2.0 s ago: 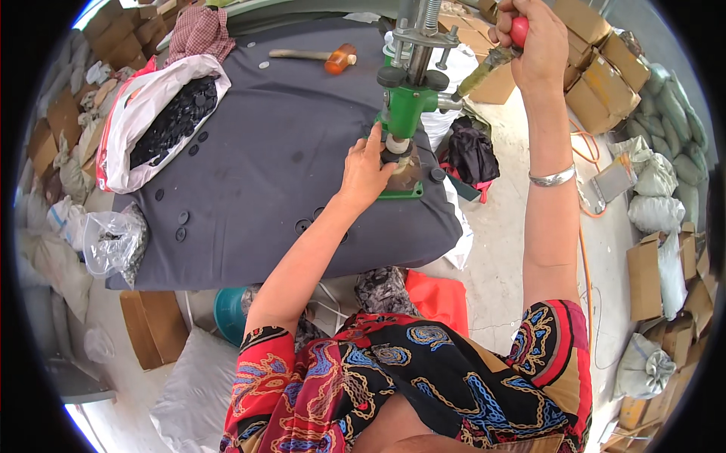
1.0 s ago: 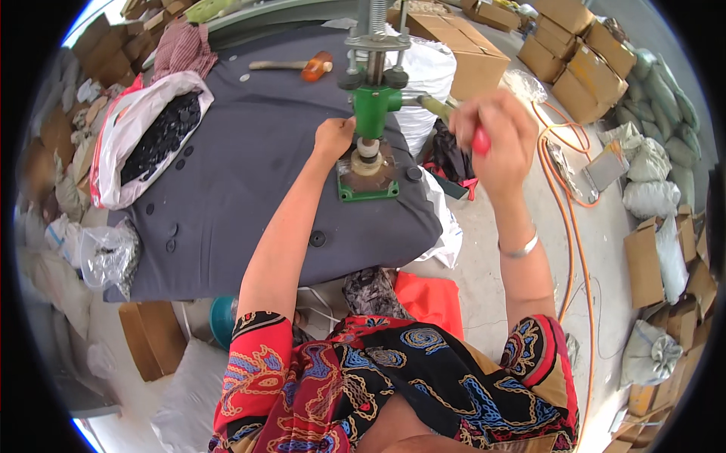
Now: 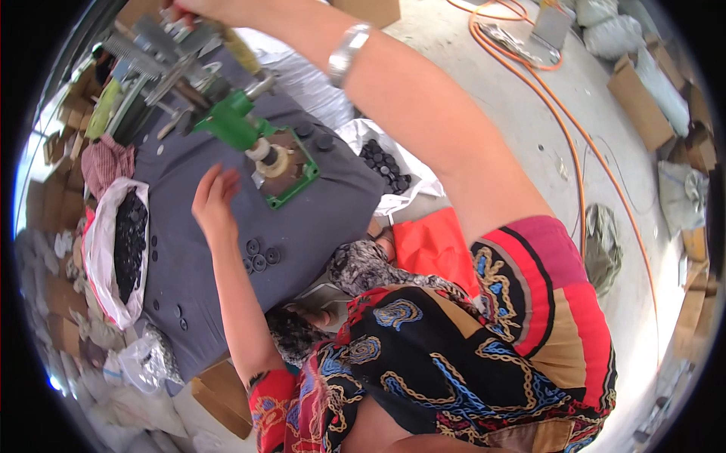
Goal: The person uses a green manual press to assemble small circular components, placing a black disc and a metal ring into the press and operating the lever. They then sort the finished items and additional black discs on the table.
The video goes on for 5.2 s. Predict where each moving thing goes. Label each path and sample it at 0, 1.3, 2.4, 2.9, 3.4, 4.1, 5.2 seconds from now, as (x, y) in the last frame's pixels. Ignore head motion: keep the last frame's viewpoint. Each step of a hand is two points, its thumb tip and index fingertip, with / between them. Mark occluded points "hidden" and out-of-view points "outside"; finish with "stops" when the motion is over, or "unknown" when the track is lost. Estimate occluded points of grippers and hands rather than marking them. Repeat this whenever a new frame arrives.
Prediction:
press lever with red knob: (233, 43) (225, 62) stops
black disc: (304, 130) (329, 133) hidden hidden hidden hidden hidden
left hand: (219, 183)/(220, 171) (217, 279)/(212, 275) (363, 232)/(327, 193) (367, 242)/(329, 207) (365, 239)/(328, 203) (365, 240)/(328, 202) (373, 233)/(335, 195)
right hand: outside/(155, 20) (330, 140)/(327, 134) (401, 189)/(401, 187) (390, 185)/(392, 187) (395, 173)/(391, 180) (393, 185)/(400, 185) (416, 180)/(419, 174)

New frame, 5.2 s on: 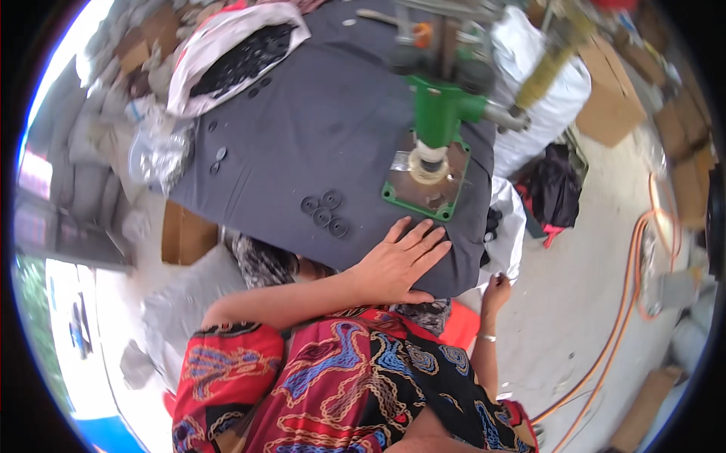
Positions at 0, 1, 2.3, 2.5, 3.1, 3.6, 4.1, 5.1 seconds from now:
pile of black discs: hidden hidden hidden hidden hidden (281, 50) (280, 71) (280, 119)
black disc: (214, 168) (206, 173) (233, 172) (233, 172) (233, 172) (233, 172) (233, 172) hidden
black disc: (212, 126) (212, 126) (211, 130) (250, 130) (266, 151) (266, 151) (266, 151) hidden
left hand: (428, 302)/(444, 246) (232, 180)/(229, 168) (241, 121)/(227, 112) (280, 129)/(273, 110) (279, 68)/(276, 57) (293, 31)/(286, 20) (282, 63)/(285, 54) (299, 123)/(298, 99)
right hand: (491, 279)/(498, 277) (314, 213)/(318, 181) (346, 174)/(354, 164) (349, 177)/(356, 165) (342, 182)/(354, 169) (342, 189)/(354, 173) (344, 185)/(353, 170) (341, 174)/(351, 163)

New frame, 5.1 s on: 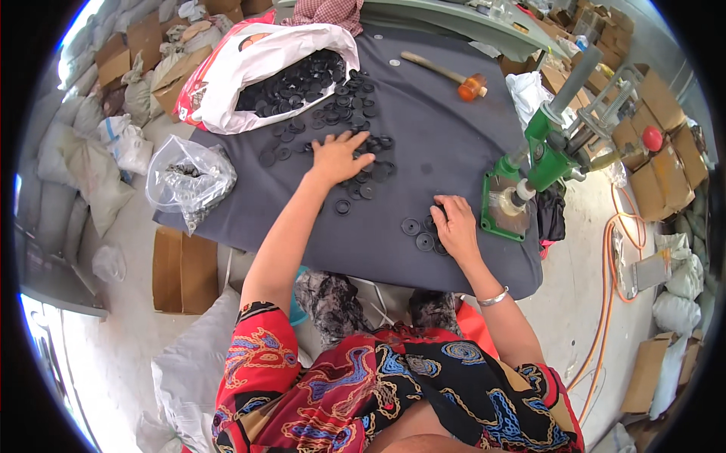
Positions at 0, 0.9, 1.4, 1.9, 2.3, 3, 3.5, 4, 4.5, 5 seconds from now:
pile of black discs: (349, 153) (363, 174) (363, 174) (363, 174) (362, 165) (354, 164) (354, 164) (355, 164) (311, 180) (311, 180)
left hand: (370, 159)/(363, 134) (314, 137)/(299, 119) (358, 95)/(346, 75) (374, 90)/(366, 79) (379, 138)/(375, 118) (304, 145)/(294, 125) (249, 194)/(232, 194) (253, 199)/(241, 200) stops
right hand: (433, 210)/(439, 201) (435, 212)/(440, 202) (434, 216)/(439, 204) (437, 222)/(441, 211) (433, 212)/(437, 203) (431, 204)/(435, 198) (386, 201)/(386, 191) (324, 195)/(323, 194) (306, 184)/(302, 184) (308, 228)/(298, 202)

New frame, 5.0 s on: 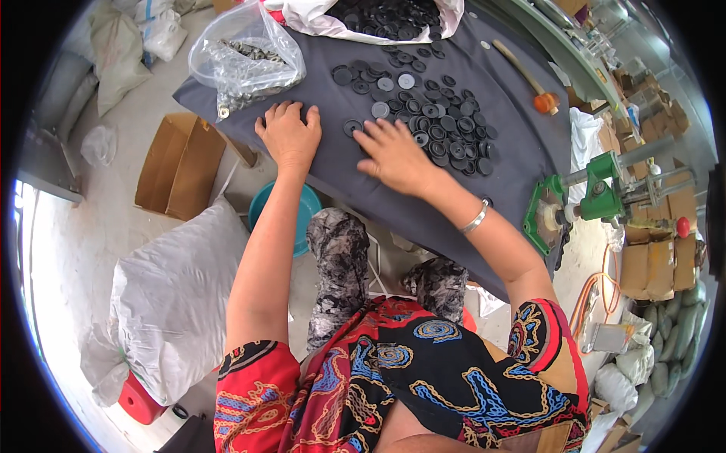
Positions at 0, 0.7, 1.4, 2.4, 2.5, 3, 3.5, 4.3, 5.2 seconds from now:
right hand: (362, 160)/(361, 128) (344, 86)/(342, 76) (331, 97)/(332, 93) (365, 99)/(352, 86) (366, 111)/(352, 96) (350, 75)/(347, 71) (363, 61)/(357, 56) (371, 74)/(370, 66) (367, 57)/(368, 54)

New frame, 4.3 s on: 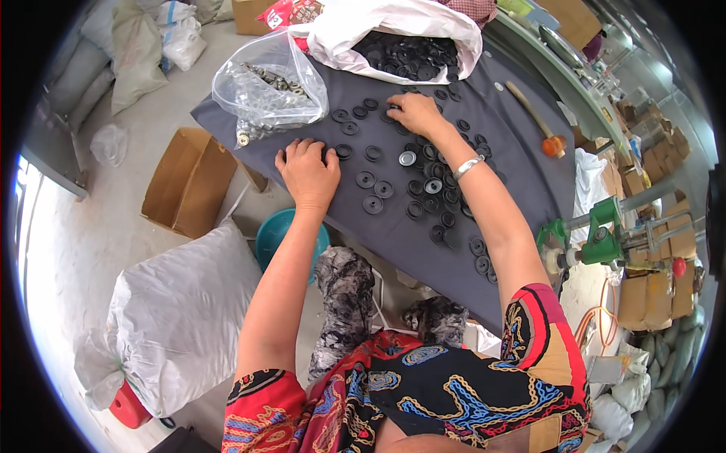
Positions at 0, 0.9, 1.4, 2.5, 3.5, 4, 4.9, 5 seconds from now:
right hand: (390, 114)/(390, 105) (388, 96)/(388, 92) (384, 123)/(391, 116) (402, 127)/(408, 122) (409, 124)/(402, 121) (413, 101)/(408, 92) (395, 99)/(390, 91) (393, 99)/(390, 93)

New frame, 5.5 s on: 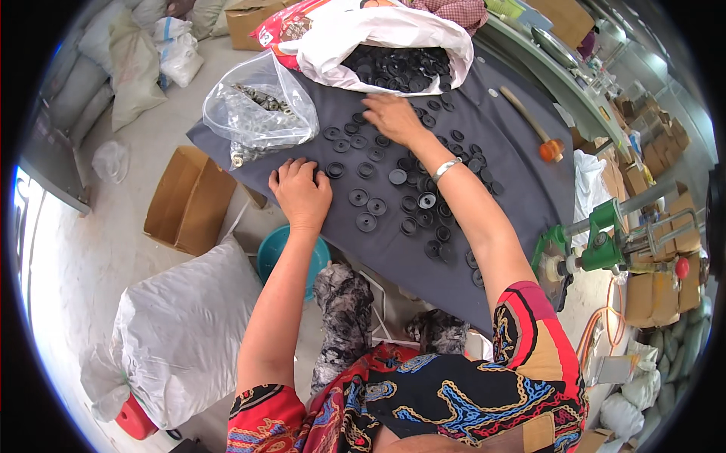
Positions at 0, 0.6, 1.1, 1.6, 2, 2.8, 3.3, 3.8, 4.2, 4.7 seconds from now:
pile of black discs: (440, 181) (440, 181) (440, 181) (440, 181) (440, 181) (440, 181) (440, 181) (446, 187) (457, 192) (454, 190)
right hand: (367, 115)/(365, 104) (331, 160)/(326, 135) (374, 135)/(377, 120) (404, 121)/(397, 111) (407, 119)/(394, 100) (410, 142)/(409, 135) (394, 131)/(389, 127) (426, 188)/(429, 164) (452, 207)/(458, 180) (442, 230)/(444, 213)

